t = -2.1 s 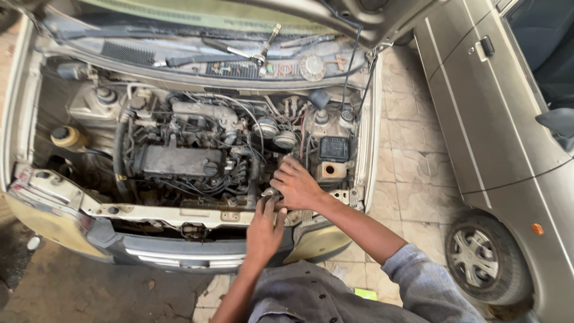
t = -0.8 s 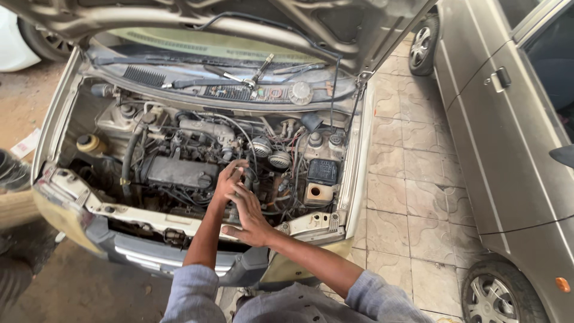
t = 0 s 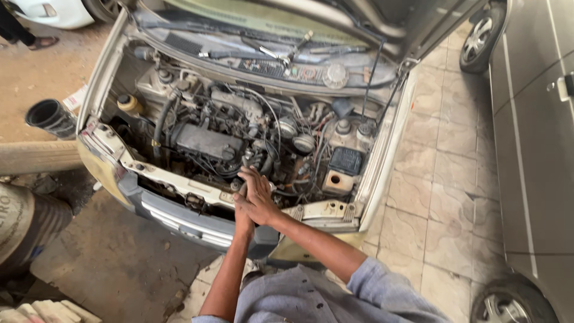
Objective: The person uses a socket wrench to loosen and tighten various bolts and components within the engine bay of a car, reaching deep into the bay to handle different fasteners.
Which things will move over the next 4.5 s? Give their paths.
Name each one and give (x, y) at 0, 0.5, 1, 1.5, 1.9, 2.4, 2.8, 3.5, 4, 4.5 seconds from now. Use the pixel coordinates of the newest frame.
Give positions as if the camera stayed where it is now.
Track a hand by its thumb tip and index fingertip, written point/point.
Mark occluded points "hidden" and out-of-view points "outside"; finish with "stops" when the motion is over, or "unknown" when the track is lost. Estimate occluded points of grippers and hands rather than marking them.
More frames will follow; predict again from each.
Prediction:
T-handle socket wrench: (244, 188) (264, 192) (256, 189) (240, 183) (238, 183) (242, 177) (250, 183) (240, 168) (257, 169) (253, 199)
left hand: (251, 193)/(249, 180) (271, 197)/(261, 186) (254, 207)/(256, 183) (222, 155)/(232, 163) (199, 186)/(222, 180) (245, 147)/(254, 142) (259, 145)/(269, 146) (225, 167)/(237, 161) (243, 158)/(253, 156) (287, 169)/(298, 171)
right hand: (237, 194)/(242, 174) (248, 178)/(254, 175) (258, 166)/(271, 168) (257, 183)/(260, 179) (255, 175)/(262, 173) (241, 202)/(250, 189) (247, 202)/(243, 179) (236, 176)/(249, 168) (252, 173)/(260, 162) (249, 188)/(247, 176)

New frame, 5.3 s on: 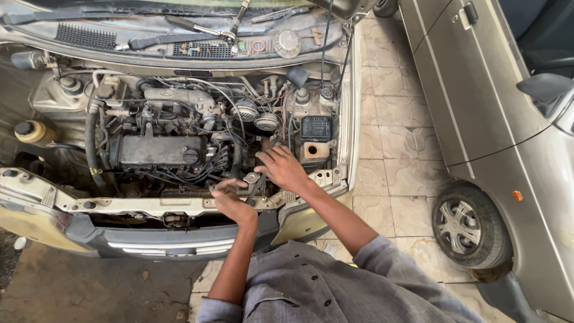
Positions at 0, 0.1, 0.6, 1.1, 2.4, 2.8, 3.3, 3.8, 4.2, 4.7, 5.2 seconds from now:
T-handle socket wrench: (257, 188) (256, 186) (253, 171) (249, 164) (253, 171) (260, 162) (261, 177) (271, 178) (260, 167) (254, 168) (264, 175)
left hand: (212, 194)/(233, 181) (213, 186)/(230, 176) (234, 122)/(246, 126) (222, 135)/(231, 132) (232, 145)/(230, 145) (244, 133)/(250, 134) (282, 175)/(271, 167) (287, 181)/(277, 181) (257, 183)/(245, 171) (245, 150)/(251, 146) (270, 168)/(271, 165)
right hand: (257, 171)/(260, 154) (261, 169)/(265, 157) (264, 193)/(262, 187) (255, 173)/(256, 169) (274, 186)/(272, 176) (258, 176)/(257, 160) (246, 169)/(240, 163) (228, 159)/(239, 157) (247, 145)/(261, 146) (250, 182)/(262, 173) (211, 194)/(211, 175)

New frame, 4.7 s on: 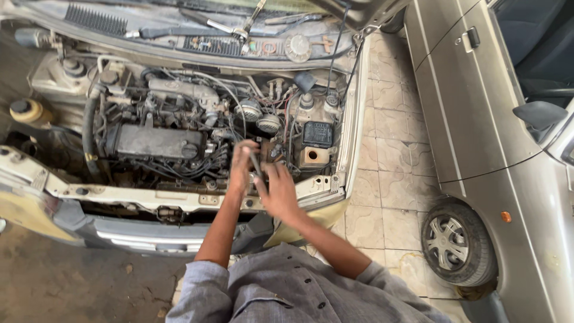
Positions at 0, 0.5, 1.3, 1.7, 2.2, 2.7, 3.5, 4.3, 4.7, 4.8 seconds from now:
T-handle socket wrench: (257, 168) (263, 177) (261, 168) (272, 161) (261, 174) (276, 162) (268, 172) (279, 177) (276, 162) (277, 163)
left hand: (248, 149)/(255, 146) (270, 171)/(271, 168) (278, 166)/(273, 165) (270, 165)/(264, 157) (271, 170)/(267, 177) (284, 168)/(279, 165) (282, 171)/(280, 168) (284, 172)/(283, 173) (287, 169)/(280, 165) (293, 173)/(279, 162)
right hand: (251, 181)/(265, 173) (210, 188)/(212, 170) (263, 163)/(258, 145) (210, 214)/(200, 179) (240, 143)/(244, 131) (231, 225)/(215, 185) (271, 165)/(272, 135) (250, 148)/(254, 134) (269, 184)/(269, 150) (252, 207)/(246, 169)

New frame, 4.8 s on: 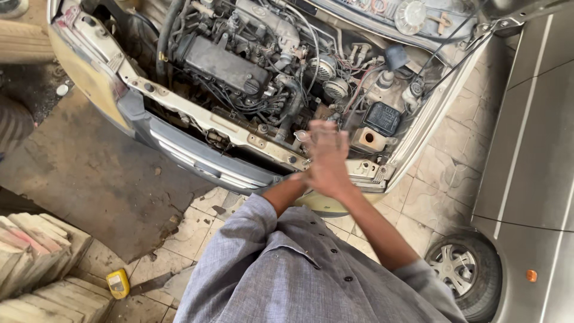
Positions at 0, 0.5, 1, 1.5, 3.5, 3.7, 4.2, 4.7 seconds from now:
T-handle socket wrench: (328, 131) (329, 140) (342, 150) (323, 146) (321, 153) (327, 156) (334, 159) (326, 157)
left hand: (339, 147)/(330, 129) (337, 143)/(335, 141) (343, 154)/(339, 147) (332, 147)/(329, 146) (330, 160)/(323, 160) (327, 162)/(322, 162) (323, 185)/(315, 165) (348, 200)/(344, 192)
right hand: (293, 171)/(303, 130) (324, 102)/(330, 90) (282, 173)/(290, 140) (325, 106)/(333, 96) (283, 114)/(292, 112) (313, 118)/(312, 118) (314, 104)/(314, 102) (317, 95)/(314, 101)

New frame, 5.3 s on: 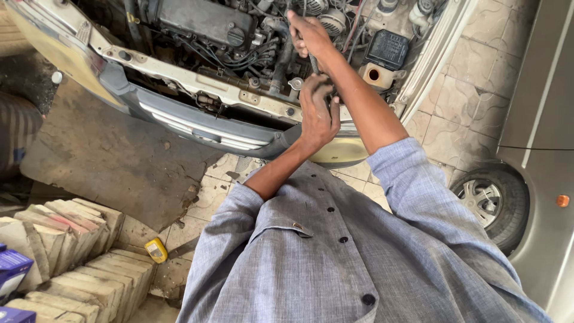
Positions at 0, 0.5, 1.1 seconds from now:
T-handle socket wrench: (316, 70) (321, 80) (331, 77)
right hand: (291, 11)/(296, 36) (309, 31)/(309, 50) (346, 34)/(339, 49)

